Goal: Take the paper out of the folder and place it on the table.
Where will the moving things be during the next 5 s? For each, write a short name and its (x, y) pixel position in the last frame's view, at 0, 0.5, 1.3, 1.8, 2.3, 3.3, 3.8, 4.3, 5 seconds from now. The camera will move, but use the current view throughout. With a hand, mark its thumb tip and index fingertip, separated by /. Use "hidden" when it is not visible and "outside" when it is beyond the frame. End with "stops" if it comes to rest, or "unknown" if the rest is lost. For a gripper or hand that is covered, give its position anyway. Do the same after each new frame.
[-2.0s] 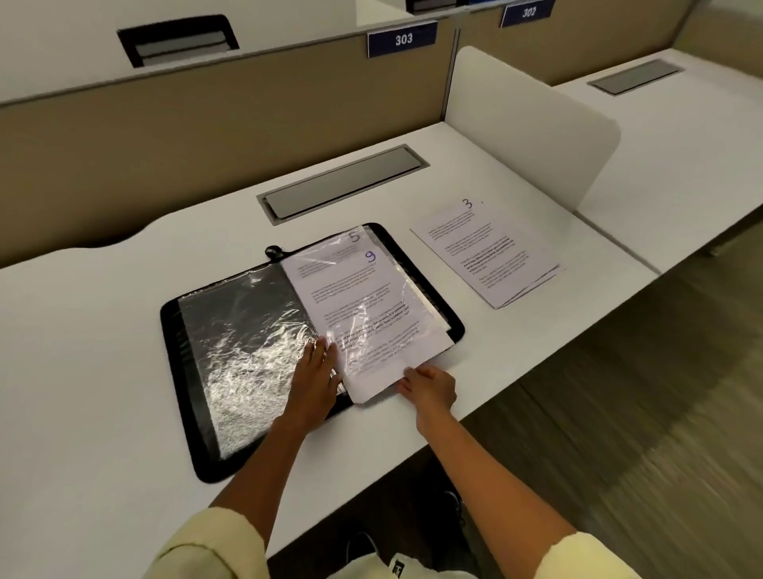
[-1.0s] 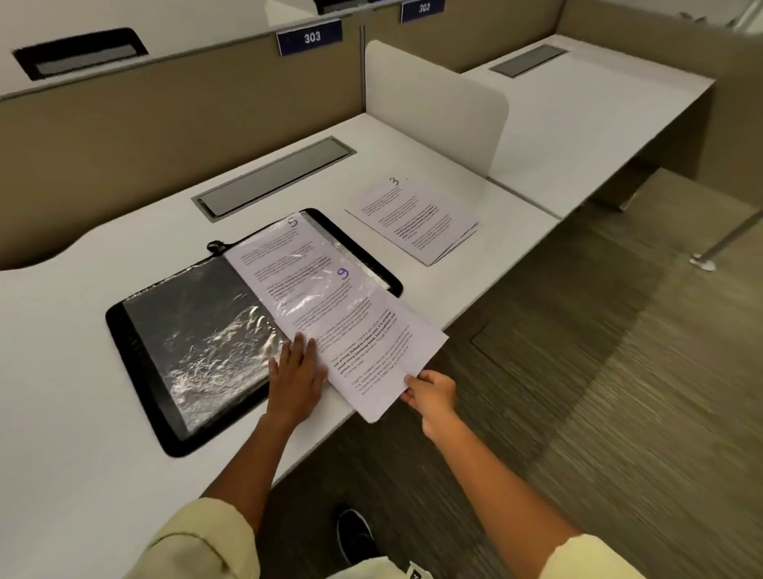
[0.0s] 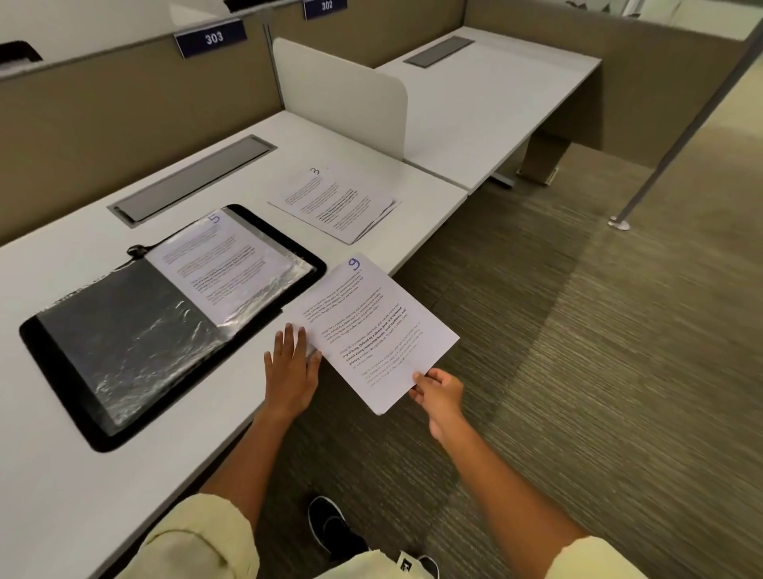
printed sheet marked 9: (371, 332) (333, 279) (316, 233) (329, 201) stops
clear plastic sleeve: (229, 269) (229, 269) (229, 269) (229, 269) (229, 269) (180, 268) (133, 327) (139, 330) (133, 338)
left hand: (314, 353)/(297, 328) (269, 314)/(254, 293) (256, 281)/(241, 267) (290, 256)/(259, 253) (291, 254)/(264, 262) (167, 268)/(174, 268) (87, 352)/(111, 361) (76, 353)/(86, 355) (250, 314)/(235, 304)
right hand: (416, 377)/(416, 373) (370, 321)/(370, 315) (346, 271)/(346, 265) (356, 226)/(356, 224) (362, 220)/(361, 220) (310, 254)/(306, 258) (295, 278)/(301, 268) (282, 274)/(301, 266) (289, 275)/(293, 274)

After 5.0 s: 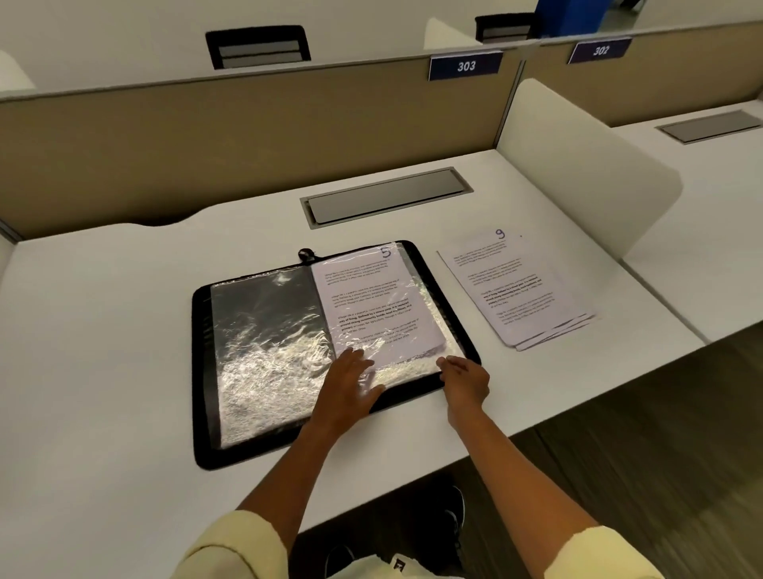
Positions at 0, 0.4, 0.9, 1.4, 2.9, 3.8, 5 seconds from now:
printed sheet marked 5: (376, 304) (376, 304) (376, 304) (376, 306) (398, 359) (427, 419) (529, 410)
left hand: (382, 389)/(371, 366) (390, 372)/(388, 372) (395, 367)/(389, 359) (390, 362)/(391, 359) (358, 382)/(353, 355) (400, 443)/(390, 404) (438, 414)/(429, 377)
right hand: (440, 363)/(444, 363) (446, 352)/(444, 355) (412, 364)/(407, 361) (406, 372)/(412, 366) (425, 411)/(426, 410) (476, 501)/(476, 495) (562, 505)/(568, 500)

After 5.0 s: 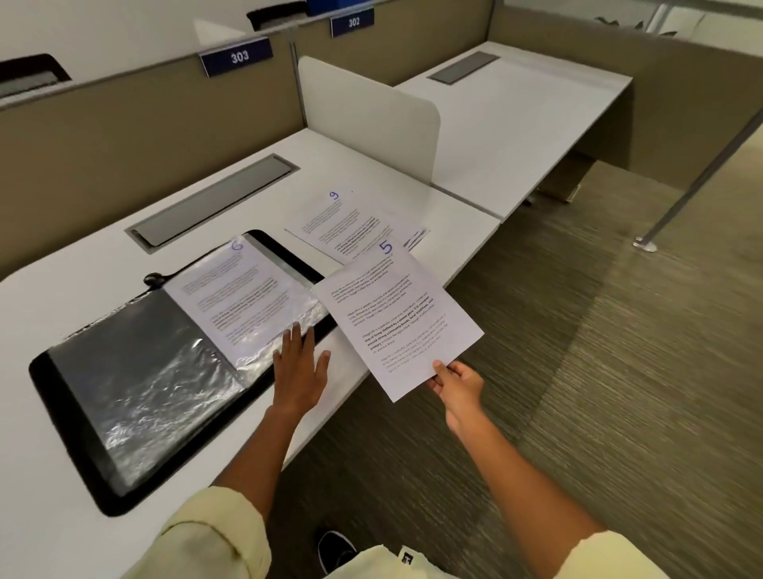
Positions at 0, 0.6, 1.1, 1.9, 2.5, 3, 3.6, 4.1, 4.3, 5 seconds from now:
printed sheet marked 5: (397, 316) (354, 270) (349, 237) stops
clear plastic sleeve: (246, 303) (246, 303) (246, 303) (246, 303) (234, 304) (150, 363) (147, 369) (147, 379) stops
left hand: (324, 351)/(306, 327) (284, 323)/(268, 305) (319, 287)/(281, 281) (312, 294)/(295, 301) (236, 298)/(235, 298) (151, 388)/(157, 385) (155, 383)/(153, 380) (183, 388)/(154, 399) (170, 390)/(142, 414) (288, 357)/(274, 344)
right hand: (435, 366)/(437, 360) (386, 308)/(387, 306) (384, 255)/(385, 256) (403, 248)/(395, 257) (329, 284)/(323, 289) (313, 310)/(317, 298) (311, 307)/(312, 305) (315, 304)/(318, 304) (316, 303)/(317, 306) (310, 296)/(307, 297)

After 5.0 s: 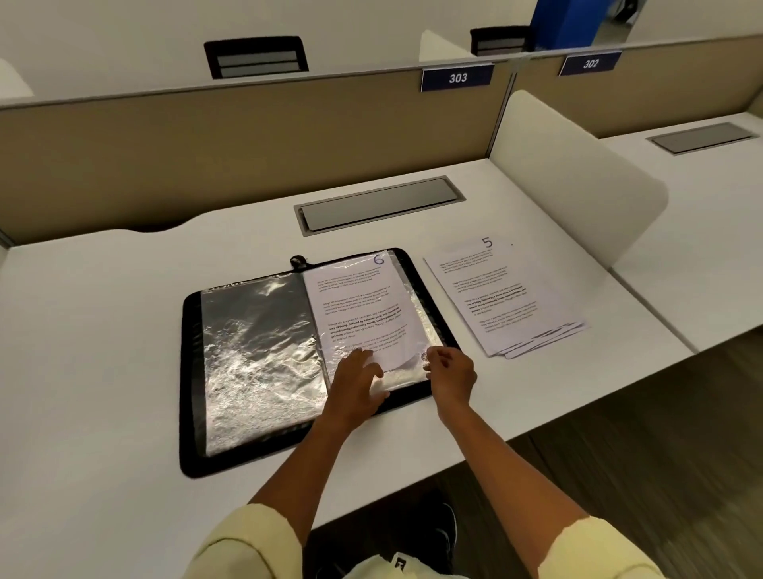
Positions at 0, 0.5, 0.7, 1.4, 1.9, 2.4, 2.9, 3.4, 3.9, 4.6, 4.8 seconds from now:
printed sheet marked 6: (366, 315) (366, 315) (366, 315) (367, 314) (369, 320) (384, 362) (387, 369) (404, 410) (437, 475) (506, 468) (508, 435)
left hand: (385, 402)/(377, 383) (379, 373)/(378, 373) (377, 369)/(379, 369) (366, 368)/(367, 358) (343, 384)/(334, 365) (342, 383)/(336, 370) (340, 407)/(338, 377) (360, 441)/(351, 405) (389, 492)/(374, 447) (428, 481)/(415, 435) (424, 442)/(410, 402)
right hand: (433, 352)/(429, 352) (423, 377)/(414, 378) (395, 373)/(393, 367) (385, 373)/(386, 371) (390, 374)/(394, 374) (415, 418)/(413, 418) (415, 419)/(417, 421) (448, 478)/(448, 473) (504, 565)/(503, 559) (565, 578)/(571, 572) (556, 531)/(562, 526)

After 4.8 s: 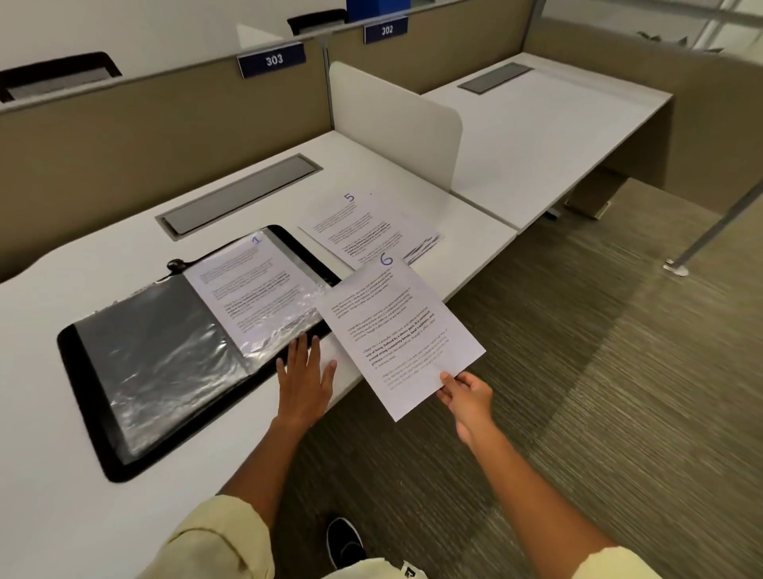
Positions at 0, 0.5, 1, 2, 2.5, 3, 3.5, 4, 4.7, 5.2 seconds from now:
printed sheet marked 6: (398, 332) (377, 288) (368, 257) (368, 238) stops
clear plastic sleeve: (261, 297) (261, 297) (261, 297) (272, 294) (252, 285) (167, 336) (167, 354) (162, 359) stops
left hand: (330, 361)/(311, 336) (305, 331)/(288, 312) (322, 301)/(294, 289) (325, 291)/(306, 300) (273, 278)/(270, 277) (168, 351)/(177, 356) (106, 414)/(123, 414) (179, 362)/(179, 357) (276, 330)/(278, 334) (283, 333)/(279, 332)
right hand: (443, 378)/(446, 372) (412, 331)/(414, 326) (403, 283)/(405, 279) (416, 250)/(411, 250) (377, 267)/(372, 268) (318, 303)/(317, 299) (320, 311)/(324, 304) (319, 304)/(328, 297) (324, 283)/(324, 286) (300, 316)/(300, 313)

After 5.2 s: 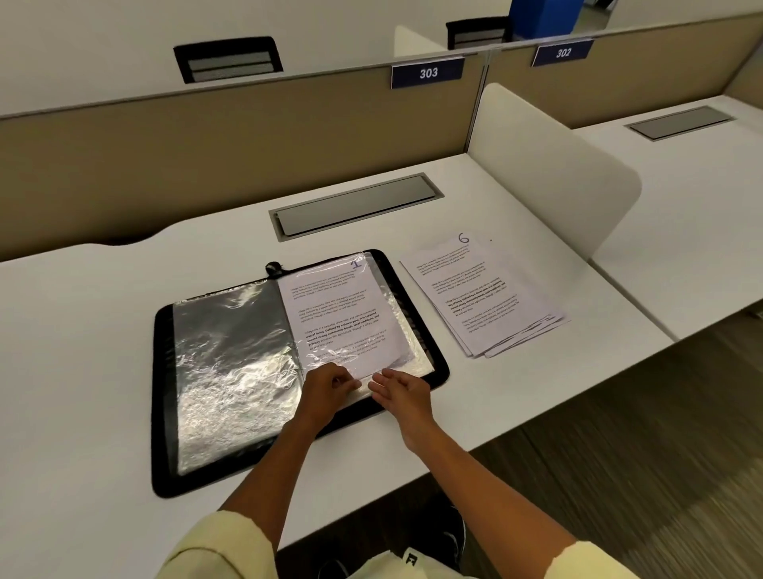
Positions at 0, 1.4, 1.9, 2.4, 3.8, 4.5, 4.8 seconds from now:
printed sheet marked 1: (342, 318) (343, 321) (355, 347) (365, 376) (464, 484) (474, 391) (465, 359)
left hand: (356, 386)/(352, 386) (312, 402)/(311, 373) (312, 403)/(310, 374) (309, 407)/(310, 377) (380, 496)/(363, 453) (375, 420)/(359, 380) (368, 393)/(354, 360)
right hand: (381, 379)/(380, 372) (359, 371)/(361, 374) (380, 401)/(379, 403) (382, 427)/(386, 425) outside (496, 472)/(502, 464) (483, 427)/(488, 421)

